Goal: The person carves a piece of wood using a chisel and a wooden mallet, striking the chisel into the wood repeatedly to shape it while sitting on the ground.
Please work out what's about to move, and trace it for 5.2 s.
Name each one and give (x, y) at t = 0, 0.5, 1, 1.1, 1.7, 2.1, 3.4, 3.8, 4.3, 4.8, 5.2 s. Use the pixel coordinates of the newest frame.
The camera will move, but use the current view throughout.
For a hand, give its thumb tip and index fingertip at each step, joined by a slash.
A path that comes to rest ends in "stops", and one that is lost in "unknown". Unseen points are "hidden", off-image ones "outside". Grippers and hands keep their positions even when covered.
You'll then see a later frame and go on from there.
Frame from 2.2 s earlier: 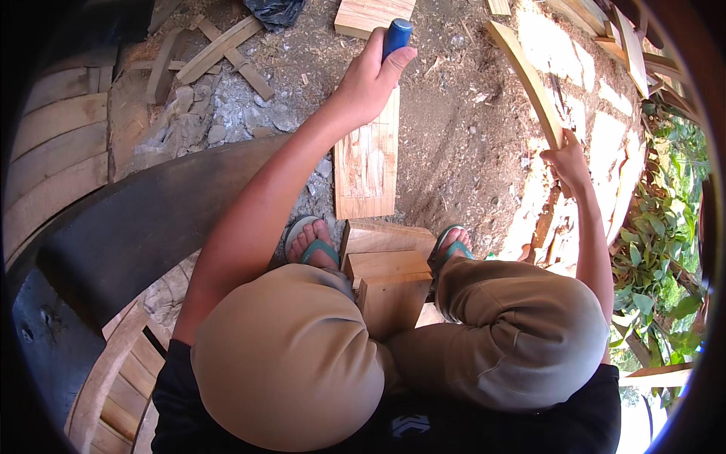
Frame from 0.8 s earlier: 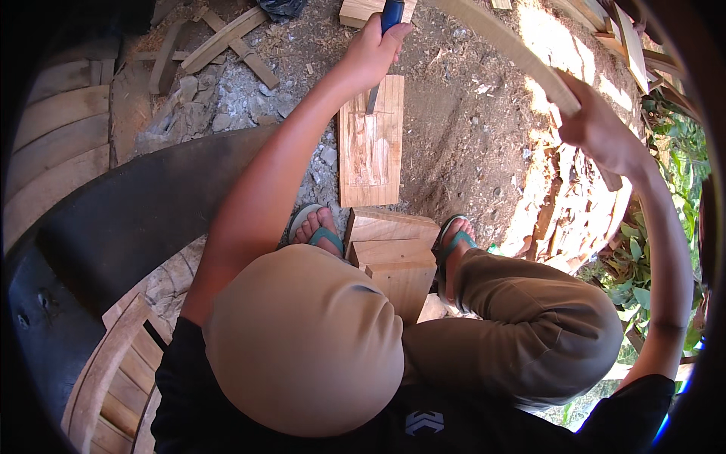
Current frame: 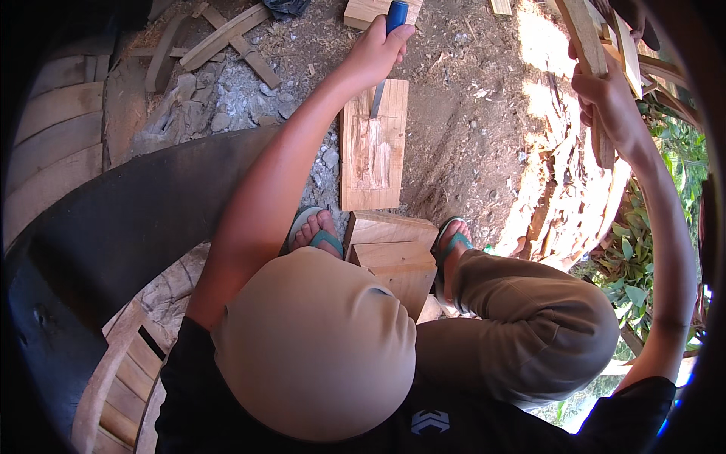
blue-handled chisel: (386, 61) (386, 64) (385, 68) (385, 65) (388, 67) (392, 72) (402, 81) (400, 81) (398, 85) (400, 85) (405, 89)
curved wooden stick (mallet): (586, 43) (553, 53) (501, 58) (564, 38) (555, 37) (496, 75) (499, 98) (559, 88) (580, 84) (543, 59) (514, 65)
left hand: (410, 29)/(401, 41) (410, 29)/(401, 42) (406, 33)/(395, 45) (406, 33)/(396, 44) (408, 39)/(396, 49) (415, 48)/(404, 55) (422, 62)/(408, 65) (422, 64)/(411, 66) (420, 65)/(409, 69) (419, 66)/(406, 66) (425, 68)/(411, 66)
right hand: (570, 100)/(560, 75) (561, 112)/(553, 90) (551, 104)/(539, 77) (556, 97)/(544, 70) (549, 81)/(547, 67) (541, 143)/(531, 110) (543, 159)/(533, 133) (542, 157)/(538, 130) (557, 137)/(551, 105) (558, 136)/(555, 112) (547, 144)/(542, 120)

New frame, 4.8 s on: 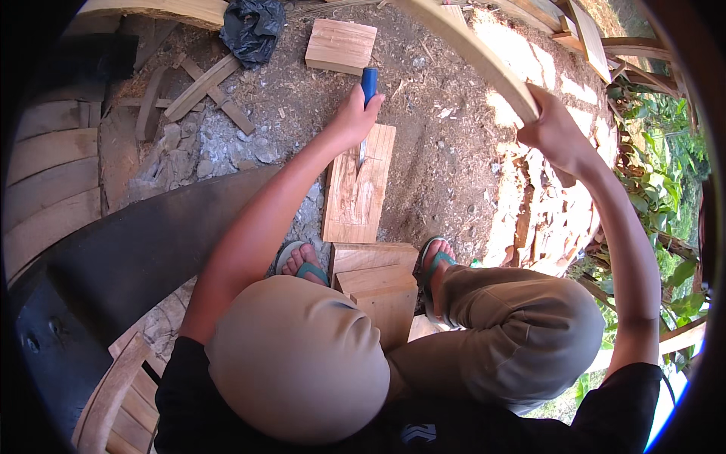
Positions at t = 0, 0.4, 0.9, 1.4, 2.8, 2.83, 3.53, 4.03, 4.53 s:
blue-handled chisel: (366, 117) (372, 120) (369, 115) (361, 122) (346, 126) (347, 127) (363, 152) (409, 223) (340, 139)
curved wooden stick (mallet): (492, 68) (466, 80) (509, 60) (501, 75) (449, 149) (463, 142) (418, 162) (412, 166) (421, 166)
left hand: (381, 96)/(371, 98) (388, 97)/(376, 97) (384, 98)/(373, 99) (379, 101)/(370, 103) (353, 86)/(347, 79) (352, 86)/(347, 79) (356, 108)/(354, 127) (437, 238)/(420, 228) (348, 94)/(341, 106)
right hand: (516, 141)/(513, 118) (507, 151)/(501, 129) (511, 136)/(508, 120) (502, 135)/(501, 120) (461, 221)/(472, 202) (464, 219)/(475, 200) (458, 231)/(466, 211) (457, 229)/(461, 211) (462, 231)/(459, 212)

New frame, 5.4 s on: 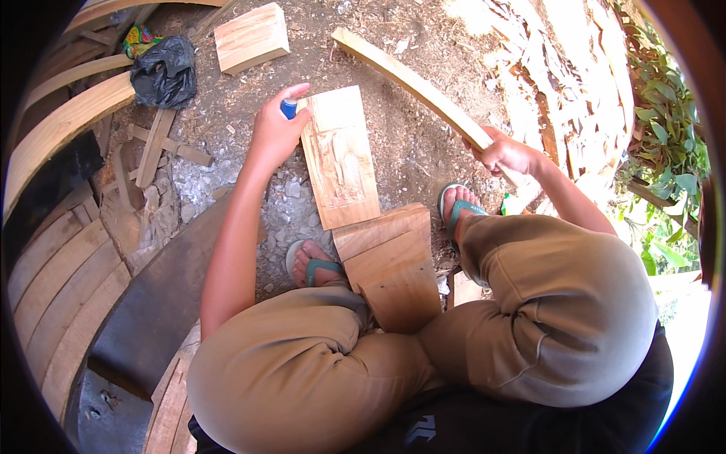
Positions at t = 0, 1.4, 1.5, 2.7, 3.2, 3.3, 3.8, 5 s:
blue-handled chisel: (289, 117) (235, 133) (246, 122) (272, 114) (278, 116) (277, 115) (281, 97) (271, 99)
curved wooden stick (mallet): (431, 98) (396, 105) (395, 101) (409, 106) (410, 105) (408, 105) (407, 94) outside
left hand: (308, 111)/(305, 91) (236, 76)/(239, 75) (219, 50)/(221, 52) (222, 51)/(250, 75) (243, 46)/(271, 76) (242, 47)/(271, 76) (255, 28)/(275, 51) (288, 50)/(284, 68)
right hand: (488, 165)/(473, 150) (461, 151)/(445, 137) (460, 151)/(446, 137) (461, 147)/(447, 134) (461, 147)/(445, 134) (461, 147)/(445, 134) (466, 138)/(449, 120) (558, 65)/outside

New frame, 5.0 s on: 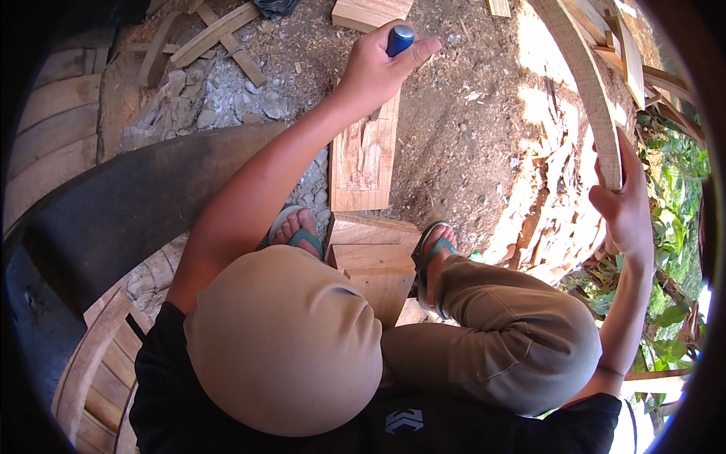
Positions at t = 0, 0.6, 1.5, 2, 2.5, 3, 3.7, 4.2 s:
blue-handled chisel: (387, 73) (391, 76) (393, 70) (395, 73) (400, 71) (405, 72) (397, 73) (400, 79)
curved wooden stick (mallet): (588, 82) (584, 98) (510, 88) (495, 85) (588, 76) (587, 76) (504, 72) (508, 88)
left hand: (437, 51)/(414, 58) (439, 58)/(419, 63) (439, 40)/(422, 46) (440, 46)/(424, 46) (435, 46)/(418, 58) (441, 48)/(423, 58) (437, 46)/(417, 58) (439, 53)/(420, 65)
right hand: (599, 193)/(599, 126) (593, 195)/(596, 128) (563, 180)/(558, 135) (545, 172)/(545, 136) (554, 156)/(547, 116) (551, 138)/(552, 109) (542, 137)/(534, 113) (557, 142)/(545, 123)

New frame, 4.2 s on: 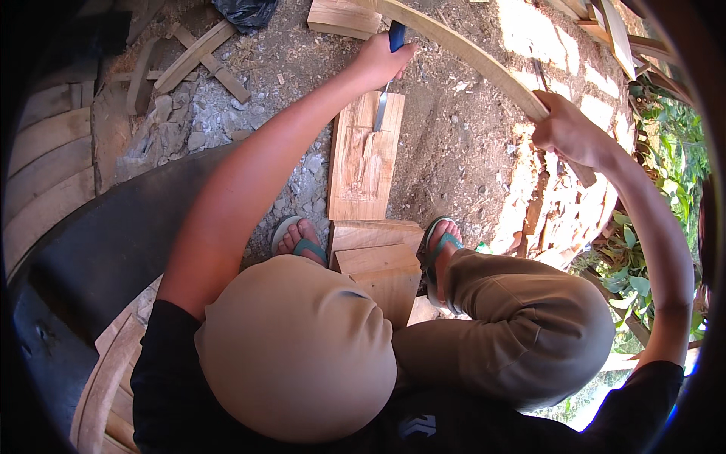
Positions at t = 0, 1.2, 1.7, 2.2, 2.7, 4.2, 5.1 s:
blue-handled chisel: (387, 77) (400, 82) (396, 84) (399, 91) (387, 140) (394, 80) (383, 77)
curved wooden stick (mallet): (497, 75) (567, 61) (551, 68) (544, 68) (492, 104) (519, 102) (510, 69)
left hand: (424, 47)/(405, 61) (427, 58)/(407, 69) (427, 62)/(408, 74) (430, 69)/(411, 79) (427, 104)/(406, 107) (428, 54)/(413, 59) (419, 44)/(399, 58)
right hand: (553, 125)/(539, 107) (546, 122)/(546, 113) (543, 134)/(541, 120) (548, 132)/(545, 121) (530, 184)/(526, 156) (532, 153)/(525, 121) (542, 115)/(538, 97)

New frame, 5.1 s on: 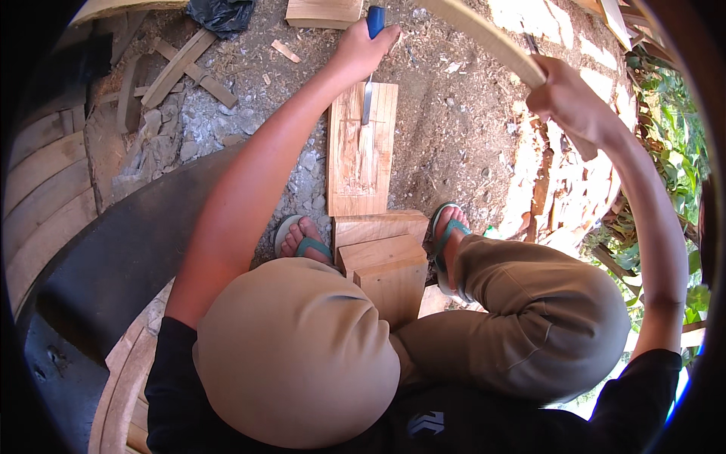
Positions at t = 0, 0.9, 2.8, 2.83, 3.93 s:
blue-handled chisel: (371, 66) (381, 74) (375, 87) (374, 88) (368, 133)
curved wooden stick (mallet): (501, 45) (533, 56) (529, 70) (530, 72) (488, 85)
left hand: (404, 29)/(386, 45) (421, 46)/(398, 62) (395, 66)/(378, 62) (396, 67)/(379, 63) (388, 91)/(374, 86)
right hand: (539, 90)/(533, 72) (541, 108)/(537, 95) (518, 125)/(514, 104) (520, 120)/(517, 100) (520, 154)/(509, 118)

